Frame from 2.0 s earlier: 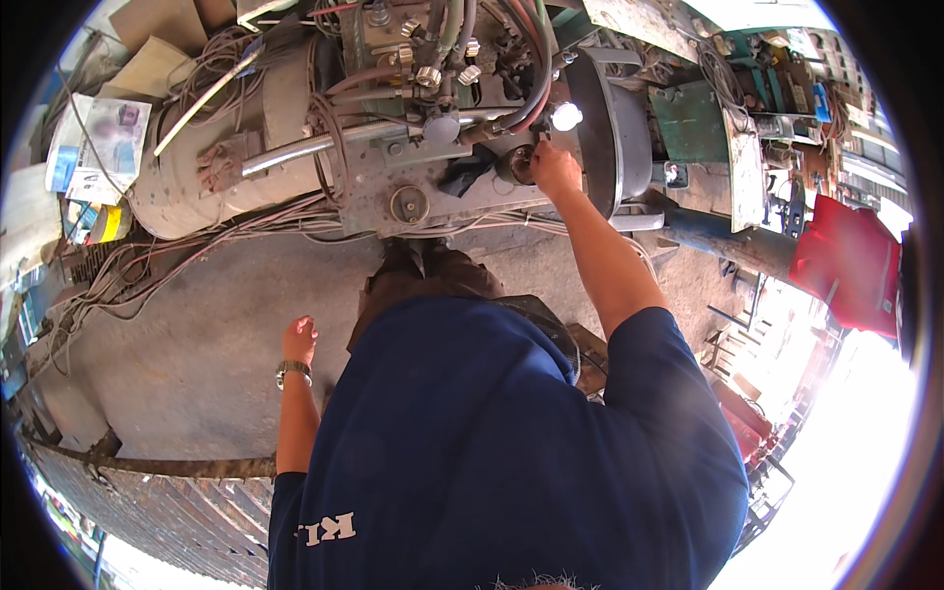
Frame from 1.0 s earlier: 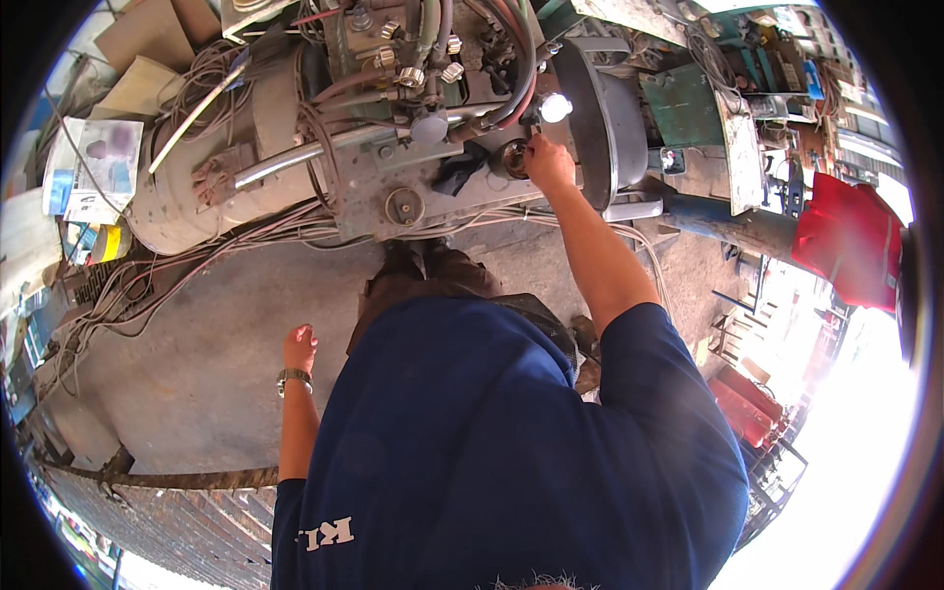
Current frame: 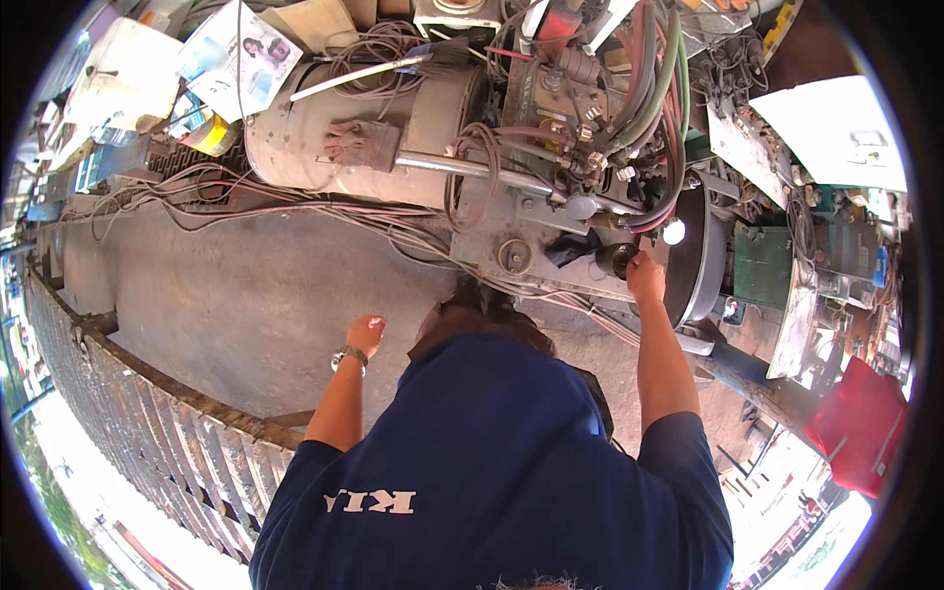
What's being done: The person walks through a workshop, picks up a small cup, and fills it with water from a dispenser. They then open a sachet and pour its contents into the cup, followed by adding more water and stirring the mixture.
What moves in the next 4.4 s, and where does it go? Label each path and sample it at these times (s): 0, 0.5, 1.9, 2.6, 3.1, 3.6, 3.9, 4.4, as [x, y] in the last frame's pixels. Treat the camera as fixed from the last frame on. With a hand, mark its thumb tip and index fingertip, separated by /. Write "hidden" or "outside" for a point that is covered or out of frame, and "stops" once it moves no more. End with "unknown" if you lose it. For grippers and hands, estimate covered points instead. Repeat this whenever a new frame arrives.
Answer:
left hand: [382, 321]/[381, 321] [383, 331]/[381, 333] [371, 324]/[373, 325] [372, 317]/[375, 317] [367, 309]/[369, 309] [361, 311]/[363, 311] stops

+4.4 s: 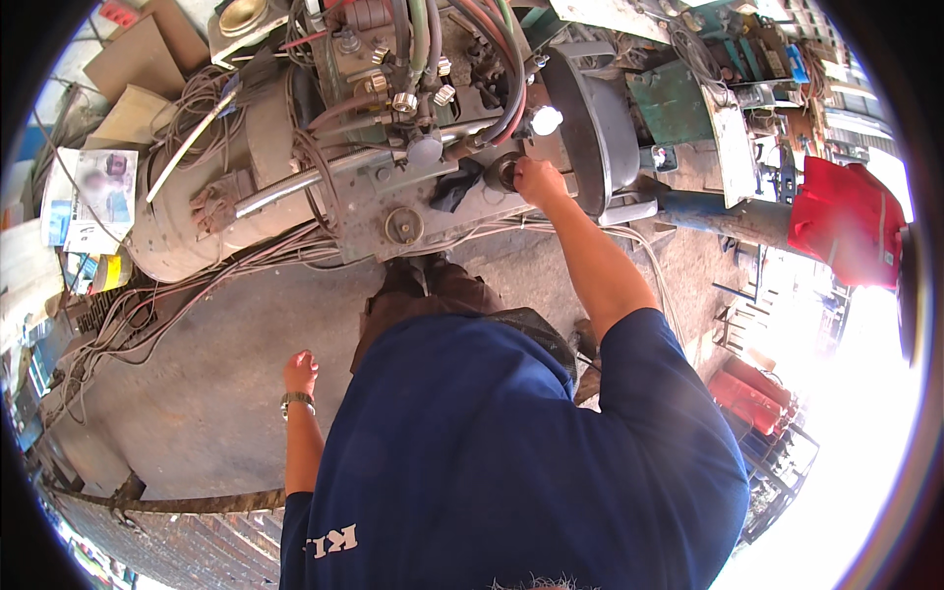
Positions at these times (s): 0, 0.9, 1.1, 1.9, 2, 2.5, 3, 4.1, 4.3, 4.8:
left hand: [309, 352]/[311, 350] [310, 347]/[312, 345] [310, 347]/[312, 345] [308, 346]/[310, 344] [307, 346]/[309, 343] [310, 343]/[313, 342] [310, 347]/[312, 344] [306, 335]/[309, 335] [310, 328]/[313, 330] [309, 289]/[310, 295]

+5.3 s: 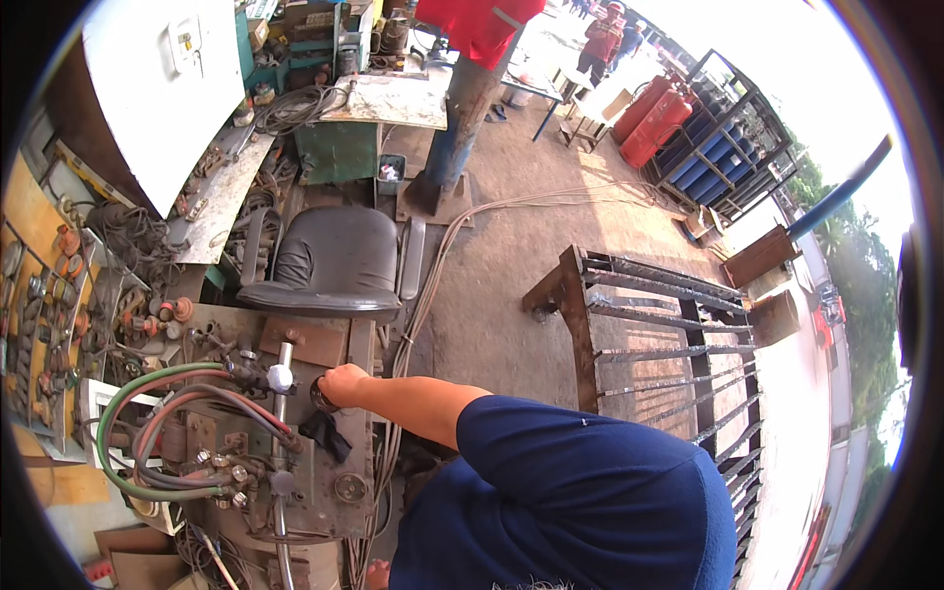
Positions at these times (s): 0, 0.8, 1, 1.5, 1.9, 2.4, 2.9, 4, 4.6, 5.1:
left hand: [373, 545]/[379, 545] [377, 559]/[379, 558] [383, 562]/[384, 562] [389, 544]/[391, 545] [381, 543]/[383, 544] [381, 558]/[382, 558] [405, 564]/[407, 564] [395, 564]/[396, 564] [413, 562]/[414, 561] [408, 558]/[409, 556]

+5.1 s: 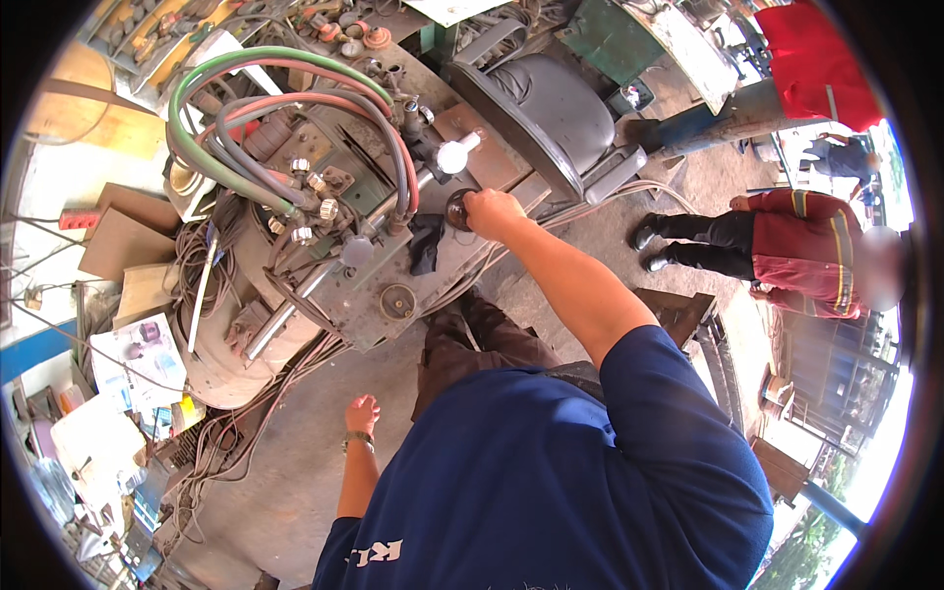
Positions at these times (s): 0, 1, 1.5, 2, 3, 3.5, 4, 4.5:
small metal spoon: [462, 209] [463, 203] hidden hidden [496, 208] [674, 167] [697, 144] [657, 129]
left hand: [370, 395]/[371, 394] [356, 389]/[356, 388] [355, 379]/[356, 383] [361, 379]/[359, 378] [407, 390]/[404, 388] [527, 285]/[522, 285] [639, 226]/[623, 214] [676, 243]/[652, 231]
right hand: [472, 207]/[477, 202] [471, 207]/[474, 202] [459, 208]/[462, 203] [459, 213]/[462, 208] [510, 213]/[509, 207] [684, 182]/[681, 184] [705, 155]/[703, 156] [664, 132]/[662, 133]

